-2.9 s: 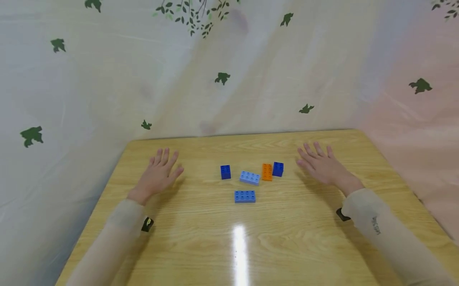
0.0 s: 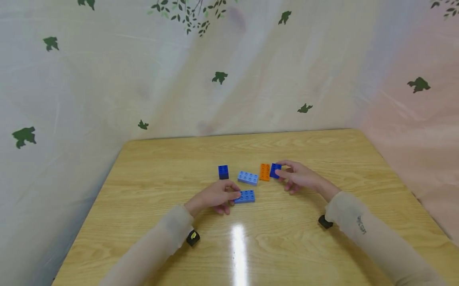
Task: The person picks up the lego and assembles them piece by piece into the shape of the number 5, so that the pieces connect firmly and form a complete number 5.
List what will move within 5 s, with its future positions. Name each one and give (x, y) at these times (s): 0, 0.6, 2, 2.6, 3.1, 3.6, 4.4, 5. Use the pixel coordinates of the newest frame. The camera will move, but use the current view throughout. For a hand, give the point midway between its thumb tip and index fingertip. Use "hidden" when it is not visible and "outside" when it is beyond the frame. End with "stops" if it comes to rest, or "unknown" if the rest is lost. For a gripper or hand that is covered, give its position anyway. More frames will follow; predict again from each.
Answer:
dark blue square brick: (275, 171) (276, 171) (252, 190) (252, 190) (252, 189) (252, 190) (251, 194) (250, 193)
right hand: (277, 168) (277, 169) (253, 187) (253, 187) (253, 186) (252, 187) stops

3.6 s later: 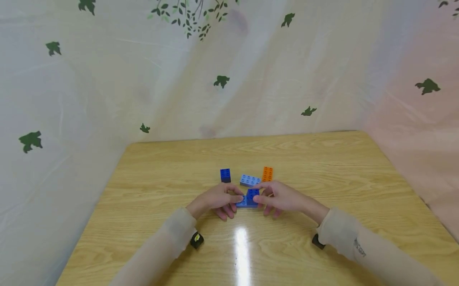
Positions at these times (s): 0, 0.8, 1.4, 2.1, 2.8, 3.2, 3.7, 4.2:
dark blue square brick: (253, 196) (253, 202) (252, 203) stops
orange rectangular brick: (268, 174) (268, 174) (268, 174) (268, 174) (268, 183) (270, 195) stops
right hand: (254, 194) (253, 198) (254, 197) (276, 163) (273, 174) (272, 186) (274, 193) (273, 196)

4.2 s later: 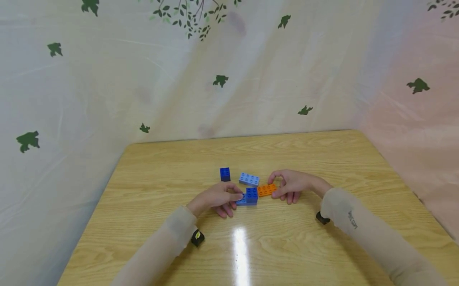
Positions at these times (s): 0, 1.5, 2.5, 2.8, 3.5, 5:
orange rectangular brick: (268, 190) (253, 182) (248, 192) stops
left hand: (243, 196) (244, 182) (246, 193) (245, 193) stops
right hand: (271, 190) (260, 183) (256, 193) stops

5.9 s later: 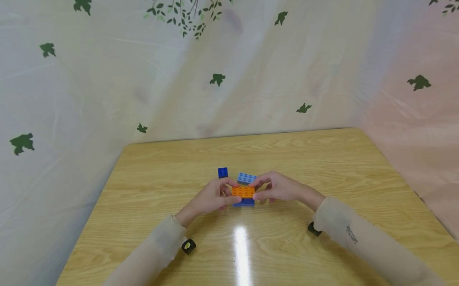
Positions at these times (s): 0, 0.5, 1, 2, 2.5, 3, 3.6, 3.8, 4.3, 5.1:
dark blue square brick: (223, 172) (223, 172) (223, 172) (223, 172) (224, 173) (225, 174) (227, 174) (228, 172) (236, 181) (237, 190)
left hand: (240, 194) (240, 194) (234, 183) (225, 173) (226, 174) (226, 174) (227, 174) (229, 173) (236, 183) (238, 192)

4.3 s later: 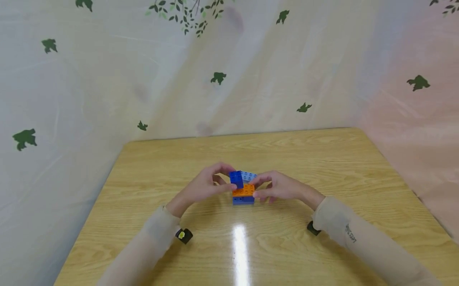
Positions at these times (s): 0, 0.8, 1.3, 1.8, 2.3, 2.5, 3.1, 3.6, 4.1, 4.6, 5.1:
right hand: (252, 190) (251, 190) (252, 190) (252, 190) (252, 187) (253, 187) (252, 188) (252, 188) (252, 188) (256, 172) (252, 173)

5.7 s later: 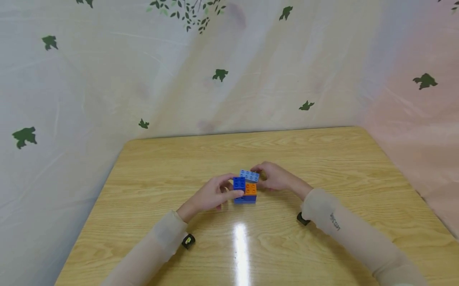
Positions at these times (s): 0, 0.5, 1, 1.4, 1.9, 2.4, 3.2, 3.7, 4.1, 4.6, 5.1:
light blue rectangular brick: (250, 176) (250, 176) (251, 175) (255, 167) (249, 167) (245, 176) stops
left hand: (244, 187) (244, 187) (244, 187) (244, 186) (244, 185) (243, 187) (243, 185) (243, 184) (238, 180) stops
right hand: (254, 178) (254, 178) (254, 176) (258, 167) (254, 167) (251, 176) stops

